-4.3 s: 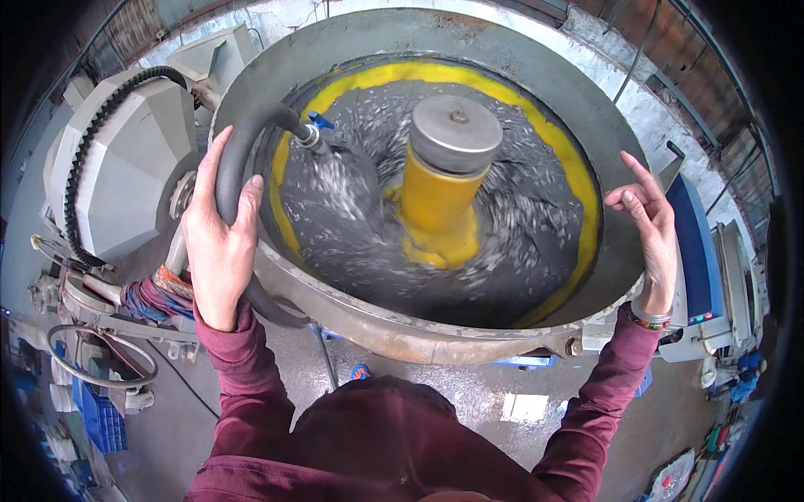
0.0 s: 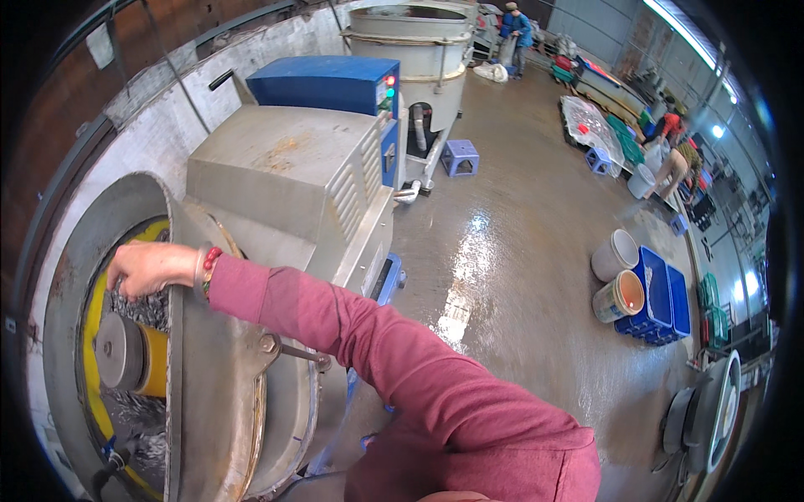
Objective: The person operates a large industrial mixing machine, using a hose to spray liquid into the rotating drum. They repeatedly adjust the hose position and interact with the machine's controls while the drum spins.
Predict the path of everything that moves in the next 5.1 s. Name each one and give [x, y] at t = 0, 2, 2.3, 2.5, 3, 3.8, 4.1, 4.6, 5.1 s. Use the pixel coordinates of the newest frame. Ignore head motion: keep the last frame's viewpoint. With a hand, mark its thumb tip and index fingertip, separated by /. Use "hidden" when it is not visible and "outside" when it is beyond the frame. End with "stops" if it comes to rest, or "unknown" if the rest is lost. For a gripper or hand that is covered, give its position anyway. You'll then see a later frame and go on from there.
right hand: [129, 295]/[117, 286] [128, 299]/[120, 296] [128, 300]/[119, 299] [136, 296]/[121, 294] [143, 289]/[133, 290] [144, 273]/[142, 271] [142, 274]/[139, 273] [140, 276]/[137, 274] [142, 282]/[137, 281]

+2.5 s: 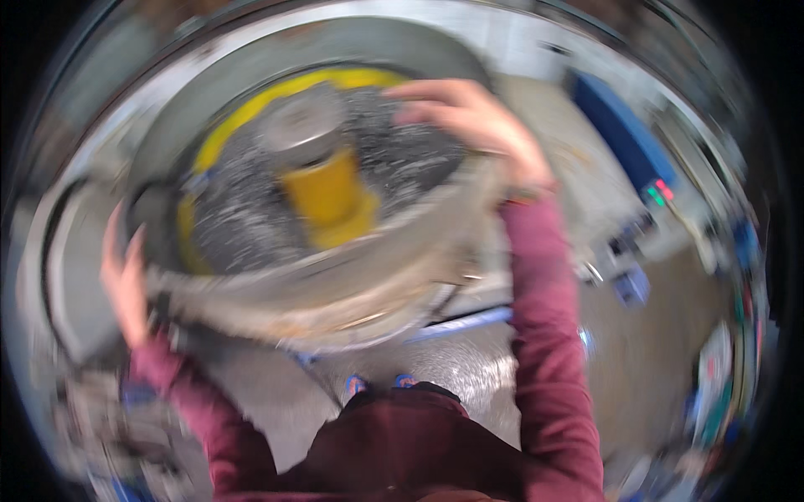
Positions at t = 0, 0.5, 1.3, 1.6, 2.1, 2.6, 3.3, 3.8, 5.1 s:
dark grey hose with blue valve: [136, 207] [134, 227] [132, 219] [134, 223] [131, 230] [131, 224] [134, 228] [135, 232] [131, 226]
right hand: [416, 117]/[393, 100] [427, 120]/[408, 110] [440, 112]/[429, 107] [439, 110]/[425, 105] [439, 111]/[425, 105] [435, 116]/[421, 108] [440, 112]/[425, 105] [444, 109]/[430, 103] [432, 111]/[418, 103]

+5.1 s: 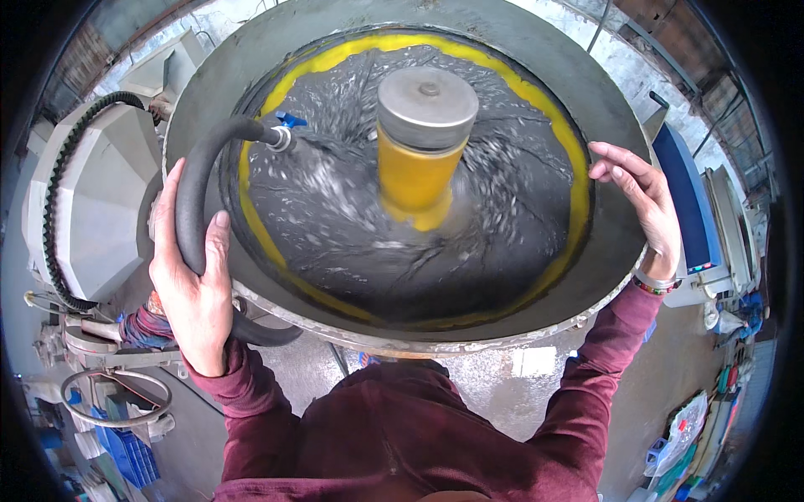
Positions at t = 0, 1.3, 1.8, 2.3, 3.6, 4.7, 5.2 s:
dark grey hose with blue valve: [191, 195] [202, 206] outside outside [191, 196] [186, 177] [190, 163]
left hand: [218, 213]/[183, 163] [225, 212]/[192, 158] [268, 198]/[217, 146] [268, 193]/[220, 143] [215, 221]/[178, 168] [202, 212]/[175, 167] [214, 206]/[173, 162]
right hand: [611, 169]/[593, 148] [622, 168]/[608, 144] [584, 211]/[567, 155] [574, 169]/[561, 143] [598, 189]/[580, 168] [599, 180]/[578, 147] [594, 166]/[576, 137]

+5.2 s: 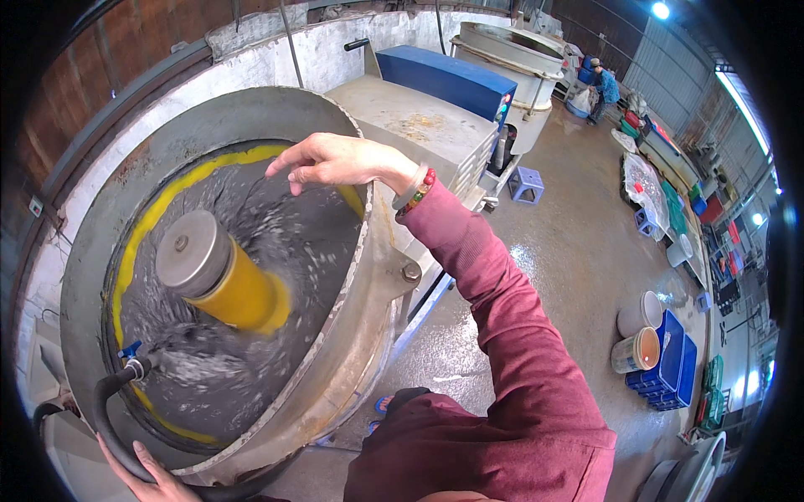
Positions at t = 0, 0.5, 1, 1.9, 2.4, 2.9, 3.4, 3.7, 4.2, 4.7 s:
dark grey hose with blue valve: [104, 427] [104, 425] [103, 426] [124, 445] stops
right hand: [295, 178]/[270, 174] [296, 173]/[272, 170] [294, 175]/[269, 173] [307, 167]/[289, 168] [307, 159]/[290, 159] [305, 163]/[288, 160] [304, 167]/[286, 166] [306, 167]/[285, 166] [308, 166]/[288, 165] [306, 160]/[289, 158]

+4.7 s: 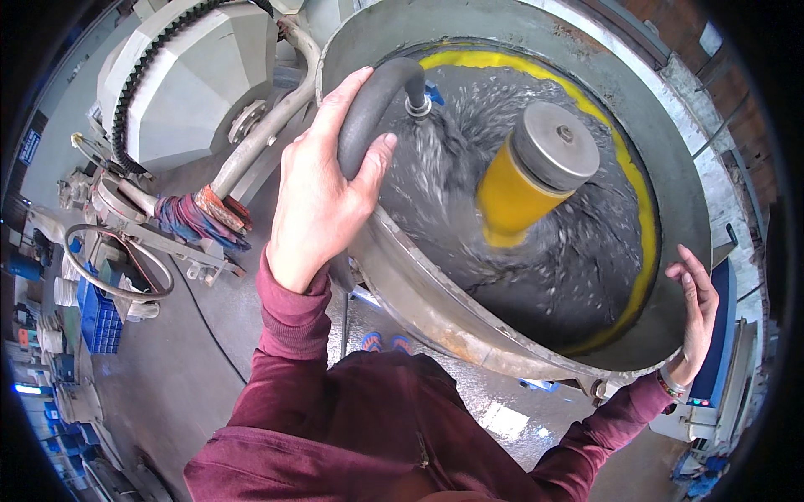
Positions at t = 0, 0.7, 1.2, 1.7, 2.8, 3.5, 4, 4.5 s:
dark grey hose with blue valve: [363, 115] [354, 111] [365, 116] [367, 114] [362, 109] [359, 110] [368, 110] [282, 325]
left hand: [386, 139]/[368, 71] [379, 139]/[356, 75] [389, 142]/[368, 71] [389, 142]/[368, 71] [375, 139]/[364, 70] [378, 139]/[365, 70] [386, 143]/[373, 74] [439, 149]/[419, 98]

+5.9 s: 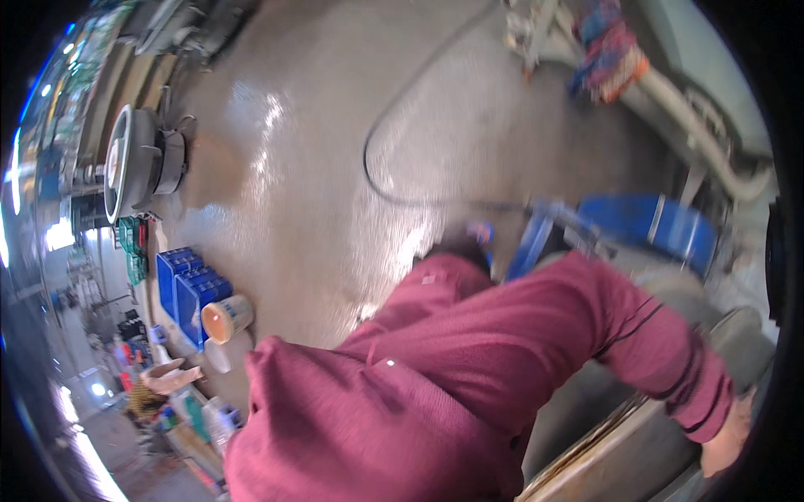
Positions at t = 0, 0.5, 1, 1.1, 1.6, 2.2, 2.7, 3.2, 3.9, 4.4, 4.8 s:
dark grey hose with blue valve: hidden hidden [623, 289] [641, 233] hidden hidden hidden hidden hidden hidden hidden

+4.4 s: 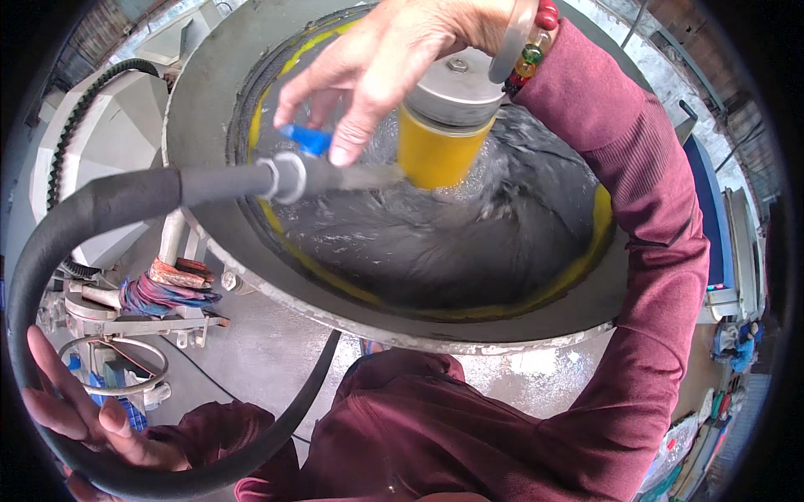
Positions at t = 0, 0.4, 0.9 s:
dark grey hose with blue valve: [44, 248] [61, 250] [246, 173]
left hand: [92, 464]/[33, 366] [73, 448]/[28, 338] [158, 184]/[172, 29]
right hand: [345, 166]/[302, 131] [349, 182]/[301, 158] [219, 163]/[238, 147]

